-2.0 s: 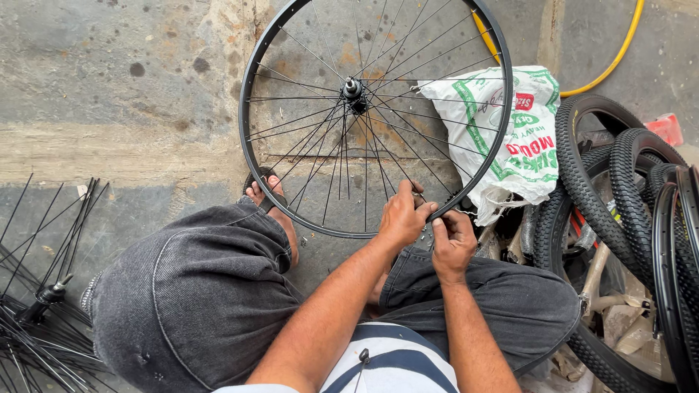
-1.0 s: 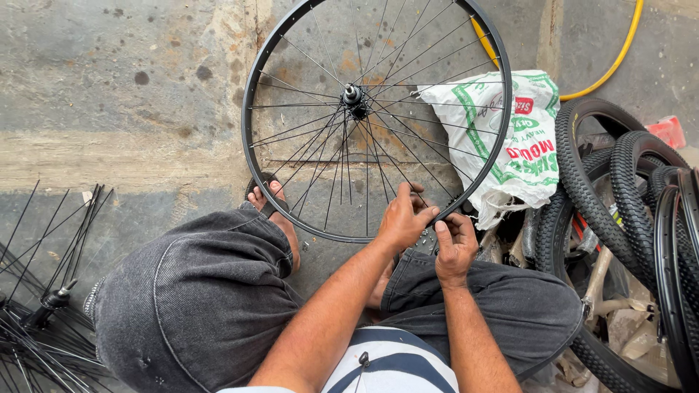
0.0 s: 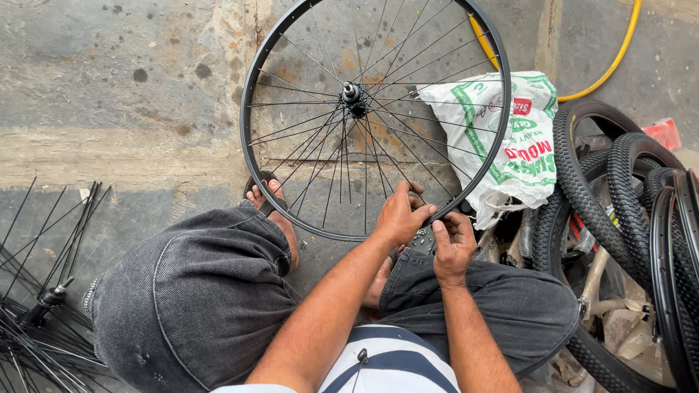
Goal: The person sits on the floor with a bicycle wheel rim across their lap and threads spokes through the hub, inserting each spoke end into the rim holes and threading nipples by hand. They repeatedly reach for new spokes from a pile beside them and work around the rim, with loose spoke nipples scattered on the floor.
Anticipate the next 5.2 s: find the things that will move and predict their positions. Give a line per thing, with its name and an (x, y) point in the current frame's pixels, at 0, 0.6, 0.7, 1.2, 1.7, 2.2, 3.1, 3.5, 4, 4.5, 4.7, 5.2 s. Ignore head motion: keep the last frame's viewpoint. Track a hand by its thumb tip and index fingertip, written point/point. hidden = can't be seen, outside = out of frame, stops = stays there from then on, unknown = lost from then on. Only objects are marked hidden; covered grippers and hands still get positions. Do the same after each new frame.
black spoked bicycle wheel: (369, 108) (367, 98) (366, 95) (369, 90) (376, 100) (377, 98) (375, 101) (375, 101) (375, 99) stops
left hand: (433, 209)/(417, 191) (409, 186)/(401, 176) (400, 183)/(382, 163) (409, 188)/(398, 188) (424, 207)/(413, 200) (424, 206)/(417, 203) (422, 205)/(418, 198) (424, 202)/(422, 195) (424, 201)/(422, 195) (428, 204)/(419, 193) (430, 202)/(424, 187) (426, 202)/(418, 189)
right hand: (437, 224)/(442, 215) (440, 206)/(448, 199) (441, 202)/(449, 195) (458, 180)/(463, 173) (408, 190)/(403, 185) (410, 190)/(392, 178) (442, 193)/(444, 192) (437, 226)/(439, 221) (429, 219)/(433, 217) (429, 215)/(433, 210) stops

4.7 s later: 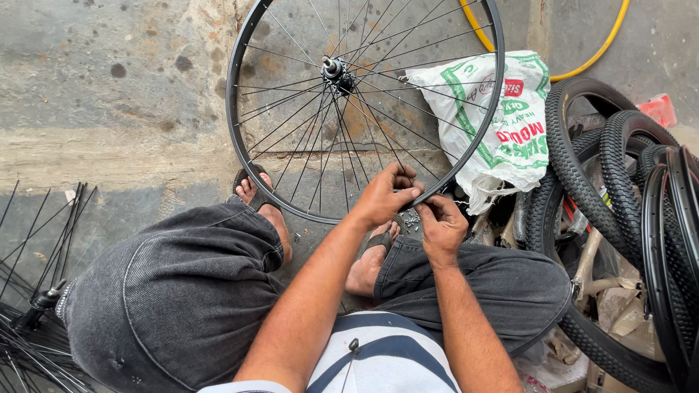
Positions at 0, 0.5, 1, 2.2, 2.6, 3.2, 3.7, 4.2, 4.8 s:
left hand: (420, 190)/(414, 175) (417, 190)/(409, 177) (417, 189)/(409, 175) (408, 193)/(408, 188) (413, 189)/(407, 185) (415, 188)/(409, 183) (413, 190)/(410, 183) (421, 189)/(415, 183) (328, 115)/(319, 110)
right hand: (419, 204)/(424, 198) (419, 201)/(425, 198) (415, 203)/(423, 197) (411, 203)/(420, 196) (411, 202)/(421, 194) (412, 203)/(422, 194) (414, 202)/(423, 193) (414, 198)/(429, 192) (417, 188)/(432, 183)

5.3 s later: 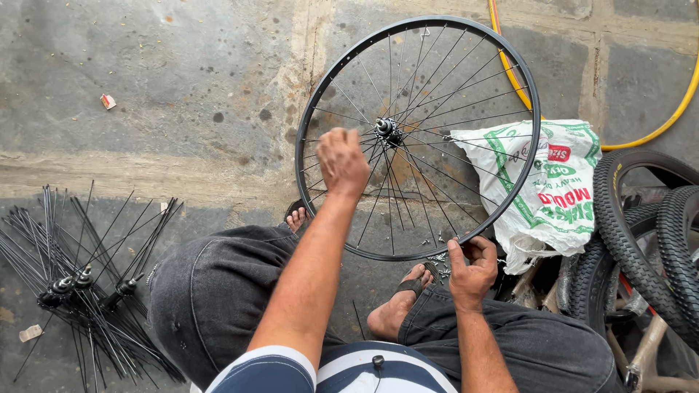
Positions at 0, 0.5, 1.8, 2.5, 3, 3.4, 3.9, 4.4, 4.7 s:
left hand: (360, 146)/(356, 140) (387, 156)/(382, 153) (401, 211)/(376, 184) (437, 220)/(431, 220) (438, 238)/(430, 238) (447, 237)/(438, 239) (458, 220)/(449, 222) stops
right hand: (452, 243)/(468, 238) (456, 244)/(473, 238) (468, 225)/(486, 220) (509, 205)/(504, 204) (437, 234)/(445, 231) (426, 239)/(436, 242) (480, 251)/(483, 246) (463, 245)/(474, 250) (465, 243)/(475, 238)

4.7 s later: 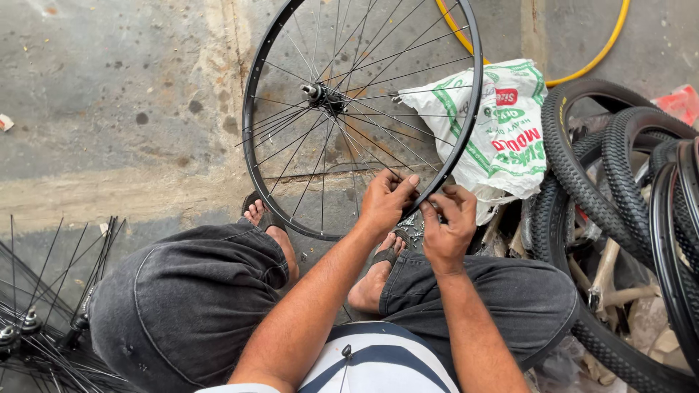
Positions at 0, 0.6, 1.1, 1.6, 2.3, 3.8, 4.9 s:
left hand: (415, 178)/(409, 184) (412, 172)/(413, 175) (412, 175)/(413, 175) (411, 176)/(412, 175) (417, 187)/(413, 176) (418, 200)/(400, 182) (378, 169)/(371, 169)
right hand: (423, 203)/(432, 195) (424, 200)/(432, 195) (425, 200)/(432, 193) (425, 201)/(432, 194) (427, 202)/(434, 194) (422, 193)/(409, 186) (445, 174)/(451, 164)

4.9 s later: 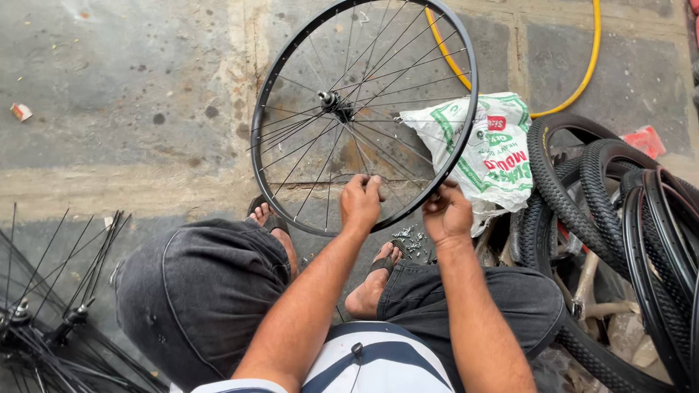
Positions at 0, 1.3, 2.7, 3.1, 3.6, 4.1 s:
left hand: (381, 180)/(373, 181) (418, 197)/(416, 194) (420, 190)/(405, 182) (412, 197)/(407, 190) (413, 199)/(413, 193) (415, 184)/(412, 180)
right hand: (441, 187)/(447, 179) (423, 212)/(428, 213) (428, 205)/(437, 194) (418, 200)/(435, 177) (420, 197)/(438, 173) (421, 188)/(437, 166)

